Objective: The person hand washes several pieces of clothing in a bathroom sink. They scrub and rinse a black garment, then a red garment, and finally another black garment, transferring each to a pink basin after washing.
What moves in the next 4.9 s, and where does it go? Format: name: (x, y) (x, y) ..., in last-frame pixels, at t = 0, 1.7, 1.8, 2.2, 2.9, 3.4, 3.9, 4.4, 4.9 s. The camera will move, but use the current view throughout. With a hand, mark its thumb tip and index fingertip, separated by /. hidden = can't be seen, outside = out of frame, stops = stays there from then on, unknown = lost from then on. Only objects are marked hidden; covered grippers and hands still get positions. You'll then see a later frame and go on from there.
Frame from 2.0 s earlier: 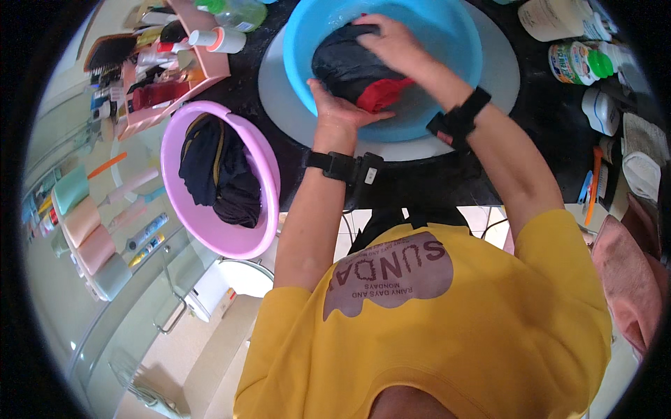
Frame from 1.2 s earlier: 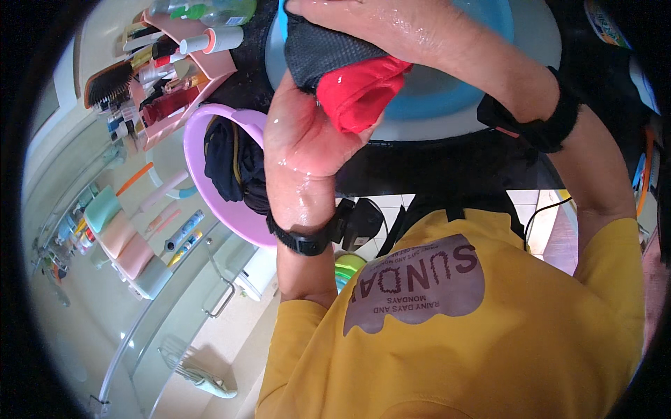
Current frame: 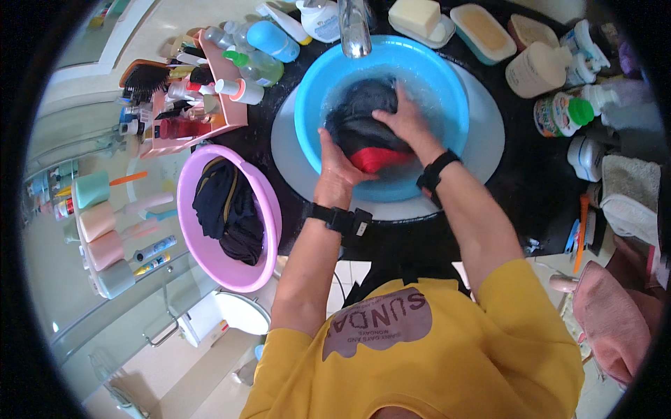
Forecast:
red and black garment: (366, 128) (364, 147) (358, 133) (374, 127) (365, 131) (367, 136) (361, 125) (360, 89) (356, 104)
left hand: (320, 127)/(350, 134) (320, 133)/(356, 136) (326, 123)/(361, 121) (320, 124)/(359, 121) (335, 118)/(355, 117) (357, 141)/(335, 123) (343, 104)/(341, 88) (326, 75)/(326, 42) (314, 152)/(313, 134)
right hand: (373, 106)/(394, 80) (351, 122)/(366, 111) (323, 148)/(337, 133) (388, 87)/(406, 75) (371, 109)/(387, 107) (367, 146)/(364, 110) (392, 140)/(394, 88) (374, 103)/(389, 72) (382, 67)/(374, 40)

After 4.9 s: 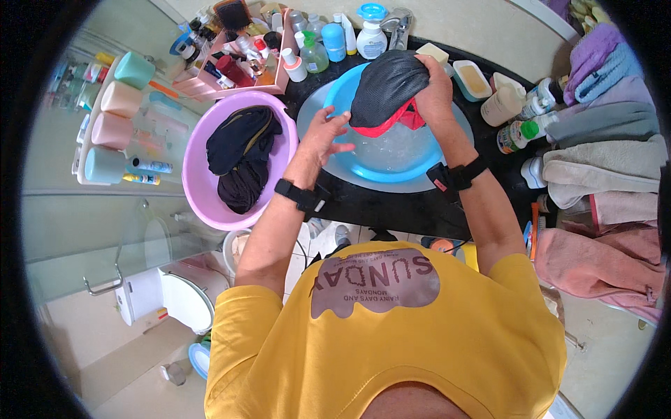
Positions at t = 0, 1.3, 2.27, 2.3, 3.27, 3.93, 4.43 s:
red and black garment: (388, 92) (403, 126) (417, 126) (417, 125) (454, 121) (429, 137) (426, 150)
left hand: (353, 111)/(343, 110) (379, 117)/(391, 113) (396, 100)/(395, 94) (392, 98)/(393, 92) (453, 115)/(443, 114) (461, 145)/(449, 138) (457, 178)/(447, 164)
right hand: (412, 75)/(413, 59) (414, 124)/(416, 101) (435, 110)/(417, 114) (434, 110)/(417, 113) (447, 119)/(432, 129) (393, 118)/(397, 129) (403, 132)/(394, 136)

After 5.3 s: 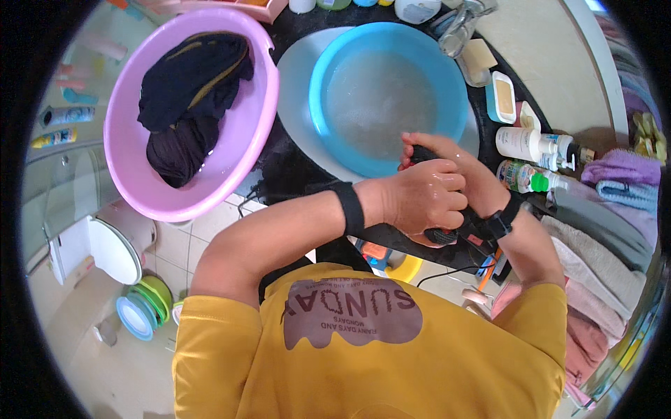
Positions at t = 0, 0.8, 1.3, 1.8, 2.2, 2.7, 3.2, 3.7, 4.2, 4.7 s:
red and black garment: (430, 194) (410, 137) (437, 175) (438, 133) (479, 131) (455, 20) (382, 108) (315, 186) (363, 199) (298, 194)
left hand: (443, 235)/(442, 217) (457, 105)/(456, 110) (509, 222)/(525, 220) (485, 238)/(513, 233) (535, 171)/(559, 159) outside (349, 42)/(400, 93) (263, 186)/(293, 188) (256, 243)/(269, 217) (164, 267)/(155, 229)
right hand: (402, 138)/(399, 147) (471, 137)/(431, 115) (440, 122)/(418, 128) (460, 112)/(450, 132) (536, 124)/(519, 87) (580, 79)/(528, 40) (391, 204)/(485, 109) (376, 197)/(360, 181) (460, 213)/(443, 201) (451, 213)/(430, 188)

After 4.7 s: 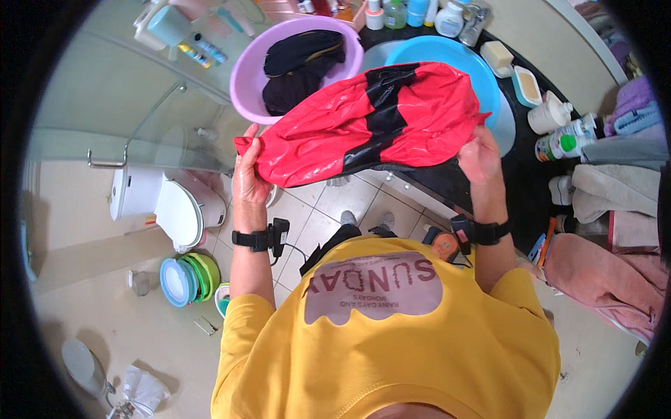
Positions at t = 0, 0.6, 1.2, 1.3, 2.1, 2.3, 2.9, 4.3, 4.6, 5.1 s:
red and black garment: (369, 124) (384, 132) (436, 142) (458, 150) (495, 189) stops
blue plastic basin: (442, 89) (442, 89) (442, 89) (442, 89) (442, 89) (442, 89) (448, 91) (477, 84) (468, 84) (436, 94)
left hand: (256, 139)/(257, 126) (296, 139)/(314, 137) (428, 116)/(457, 135) (455, 127)/(475, 145) (262, 166)/(275, 169) (251, 181)/(262, 183) (248, 274)/(256, 274) (252, 262)/(258, 262) (252, 258)/(258, 258) (248, 263)/(253, 263)
right hand: (477, 125)/(457, 105) (466, 111)/(453, 96) (441, 178)/(448, 152) (464, 186)/(470, 163) (482, 156)/(497, 145) (478, 126)/(489, 127) (482, 120)/(484, 126) (485, 70)/(492, 60) (489, 68)/(493, 59) (485, 118)/(490, 119)

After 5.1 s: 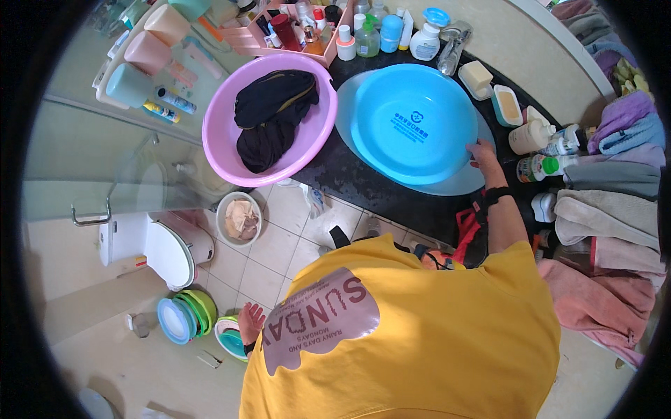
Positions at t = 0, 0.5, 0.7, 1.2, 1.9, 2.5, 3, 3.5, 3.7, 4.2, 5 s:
dark garment with olive trim: (275, 97) (275, 97) (275, 97) (275, 97) (275, 97) (259, 96) (274, 109) (262, 68) (235, 41) (265, 64) (528, 195)
left hand: (246, 305)/(250, 303) (248, 312)/(253, 309) (252, 314)/(257, 314) (263, 326)/(268, 325) (227, 174)/(233, 174) (255, 169)/(257, 168) (252, 167)/(253, 169) (208, 140)/(193, 142) (198, 99)/(221, 95) (248, 49)/(272, 44) (492, 158)/(490, 155)
right hand: (464, 142)/(469, 140) (467, 111)/(475, 105) (456, 68)/(451, 68) (451, 17)/(439, 14) (306, 117)/(276, 77) (280, 104)/(274, 78) (273, 123)/(275, 74) (265, 52)/(263, 31) (242, 15)/outside (264, 71)/(292, 28) (521, 218)/(542, 196)

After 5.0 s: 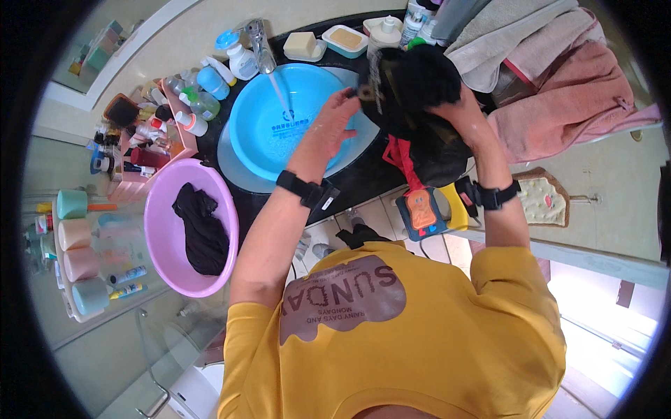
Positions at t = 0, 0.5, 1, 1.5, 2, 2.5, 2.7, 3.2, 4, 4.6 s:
pink plastic basin: (191, 227) (191, 227) (191, 227) (191, 231) (191, 229) (191, 228) (185, 223) (200, 137) (159, 158) (179, 242)
dark garment with olive trim: (412, 89) (413, 124) (417, 125) (417, 125) (417, 125) (417, 125) (417, 125) (417, 125) (417, 125) hidden
plain black garment: (202, 233) (202, 233) (202, 233) (207, 238) (169, 239) (225, 87) (286, 92) (300, 138) (292, 139) (290, 132)
left hand: (354, 95)/(356, 92) (257, 142)/(264, 138) (177, 284)/(170, 289) (207, 271)/(209, 271) (205, 274)/(208, 266) (213, 278)/(213, 271) (213, 277)/(207, 270) (213, 207)/(192, 202) (189, 233)/(171, 229) (212, 277)/(212, 272)
right hand: (427, 112)/(429, 77) (425, 134)/(427, 104) (410, 121)/(394, 79) (205, 236)/(186, 241) (165, 221)/(151, 215) (226, 71)/(224, 57) (289, 86)/(286, 74) (299, 122)/(303, 125) (294, 135)/(301, 117) (283, 103)/(282, 100)

